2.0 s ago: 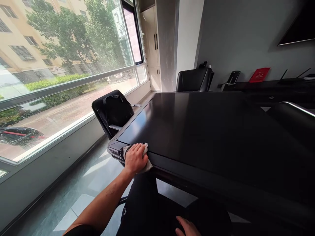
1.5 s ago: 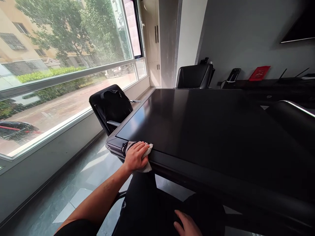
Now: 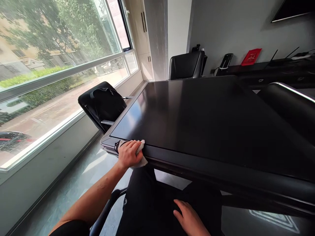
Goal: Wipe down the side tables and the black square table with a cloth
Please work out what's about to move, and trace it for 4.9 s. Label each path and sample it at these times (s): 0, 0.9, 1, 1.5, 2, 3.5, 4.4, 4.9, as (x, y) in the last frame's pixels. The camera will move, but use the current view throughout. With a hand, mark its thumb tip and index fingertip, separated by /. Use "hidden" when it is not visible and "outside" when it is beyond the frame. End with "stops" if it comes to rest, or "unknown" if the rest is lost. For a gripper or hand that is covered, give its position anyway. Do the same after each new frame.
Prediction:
white cloth with dark stripes: (133, 153) (134, 153) (128, 150) (111, 144) (118, 146) (171, 162) (111, 143) (142, 151)
left hand: (140, 149)/(142, 143) (140, 152)/(145, 144) (133, 149)/(138, 142) (111, 138)/(113, 136) (119, 140)/(120, 138) (183, 161)/(183, 156) (112, 136)/(112, 135) (146, 144)/(146, 142)

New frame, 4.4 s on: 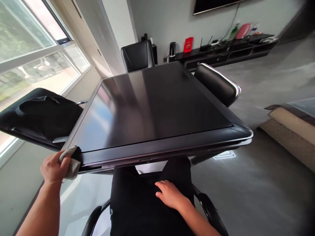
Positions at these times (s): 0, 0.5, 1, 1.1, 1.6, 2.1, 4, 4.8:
white cloth with dark stripes: (70, 163) (109, 156) (167, 147) (168, 148) (123, 155) (68, 163) (148, 149) (138, 152)
left hand: (68, 155)/(67, 154) (112, 147)/(111, 146) (182, 142)/(177, 139) (182, 142)/(177, 140) (131, 152)/(130, 149) (70, 157)/(71, 155) (161, 144)/(159, 142) (148, 143)/(147, 138)

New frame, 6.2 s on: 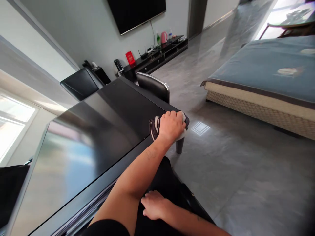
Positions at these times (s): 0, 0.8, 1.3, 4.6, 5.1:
white cloth with dark stripes: (167, 127) (75, 209) (100, 168) (154, 107) (172, 123)
left hand: (182, 121)/(179, 118) (78, 191)/(79, 189) (107, 148)/(105, 150) (164, 99)/(162, 101) (187, 116)/(183, 114)

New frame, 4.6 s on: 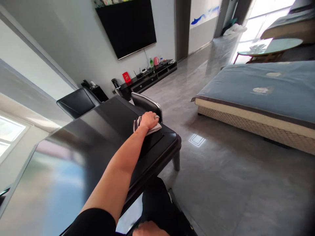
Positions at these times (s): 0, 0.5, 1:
white cloth with dark stripes: (147, 125) (165, 142) (119, 191)
left hand: (157, 118)/(155, 119) (179, 136)/(175, 133) (131, 180)/(130, 176)

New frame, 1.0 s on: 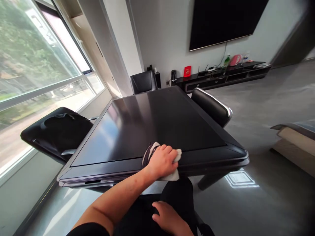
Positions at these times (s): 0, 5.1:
white cloth with dark stripes: (163, 161) (190, 131)
left hand: (176, 161)/(175, 157) (208, 130)/(200, 121)

